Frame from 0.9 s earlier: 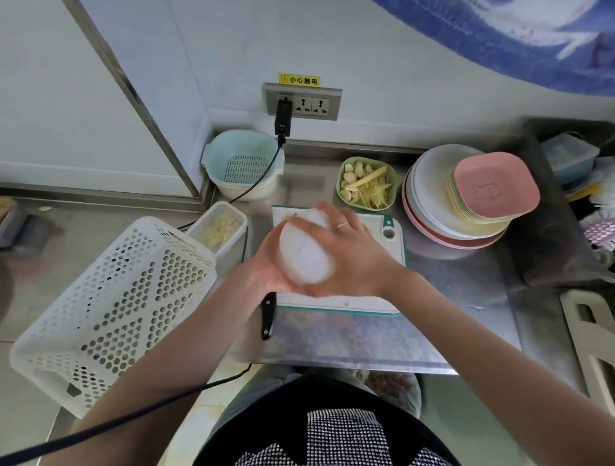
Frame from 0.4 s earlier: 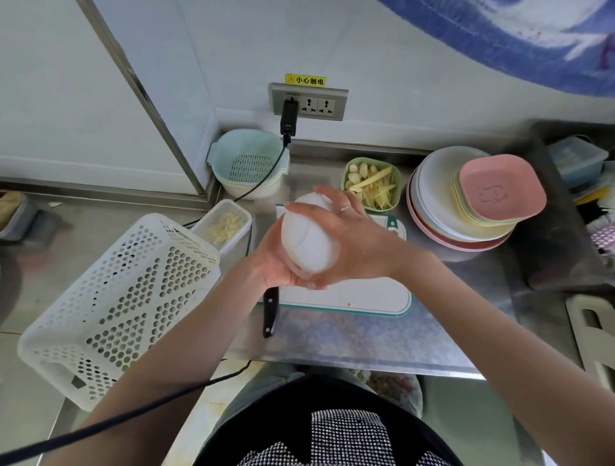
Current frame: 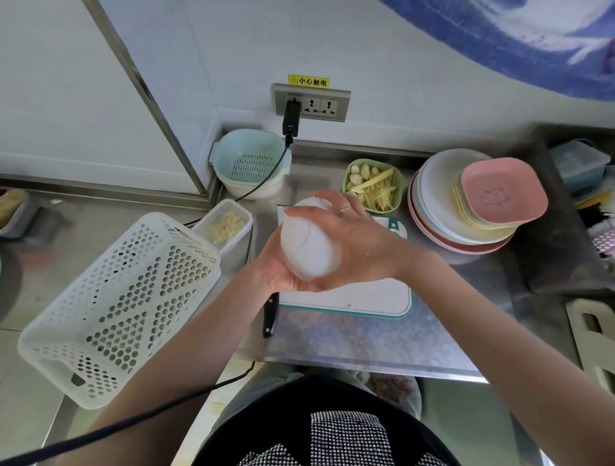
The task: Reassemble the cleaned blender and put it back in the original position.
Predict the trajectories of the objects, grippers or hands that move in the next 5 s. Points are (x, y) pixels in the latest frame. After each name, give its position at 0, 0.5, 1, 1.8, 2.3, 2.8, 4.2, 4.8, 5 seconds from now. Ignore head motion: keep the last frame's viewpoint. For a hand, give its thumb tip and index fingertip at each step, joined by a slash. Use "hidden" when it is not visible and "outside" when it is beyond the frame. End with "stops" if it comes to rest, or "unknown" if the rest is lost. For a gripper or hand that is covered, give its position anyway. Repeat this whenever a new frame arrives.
round white blender chopper: (309, 240) (311, 241) (312, 230) (280, 193) (252, 131) (263, 151) stops
small white plastic blender part: hidden hidden hidden (332, 225) (332, 225) (347, 234) (239, 132) stops
left hand: (319, 216)/(341, 237) (322, 215)/(343, 239) (312, 209)/(333, 229) (273, 180)/(268, 183) (243, 114)/(229, 122) (239, 146)/(223, 125) (225, 153)/(226, 144) (227, 157)/(229, 143) (228, 160)/(233, 159)
right hand: (313, 287)/(286, 209) (312, 285)/(291, 210) (303, 270)/(307, 198) (284, 184)/(310, 149) (323, 239)/(330, 223) (337, 260)/(339, 247) (319, 254)/(317, 243) (296, 246)/(293, 235) (305, 217)/(309, 209)

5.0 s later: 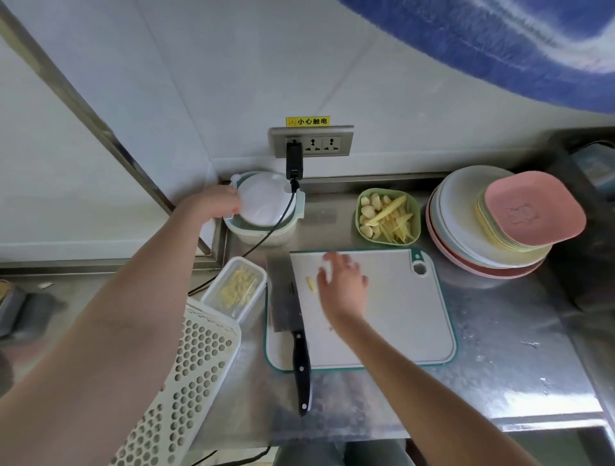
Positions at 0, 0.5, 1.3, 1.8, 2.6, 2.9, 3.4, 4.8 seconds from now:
green dish of garlic and ginger: (387, 217) (388, 216) (505, 191) (528, 209) (498, 209) stops
left hand: (231, 213)/(234, 210) (220, 204)/(234, 204) (484, 212)/(471, 207) (513, 220)/(493, 216) (478, 213)/(476, 199) (362, 271)/(365, 254) (319, 303)/(313, 279) (276, 351)/(281, 327)
right hand: (325, 267)/(327, 256) (381, 234)/(375, 240) (509, 220)/(501, 225) (561, 225)/(551, 252) (537, 229)/(548, 234) (463, 313)/(466, 305) (386, 356)/(380, 338) (352, 302)/(333, 284)

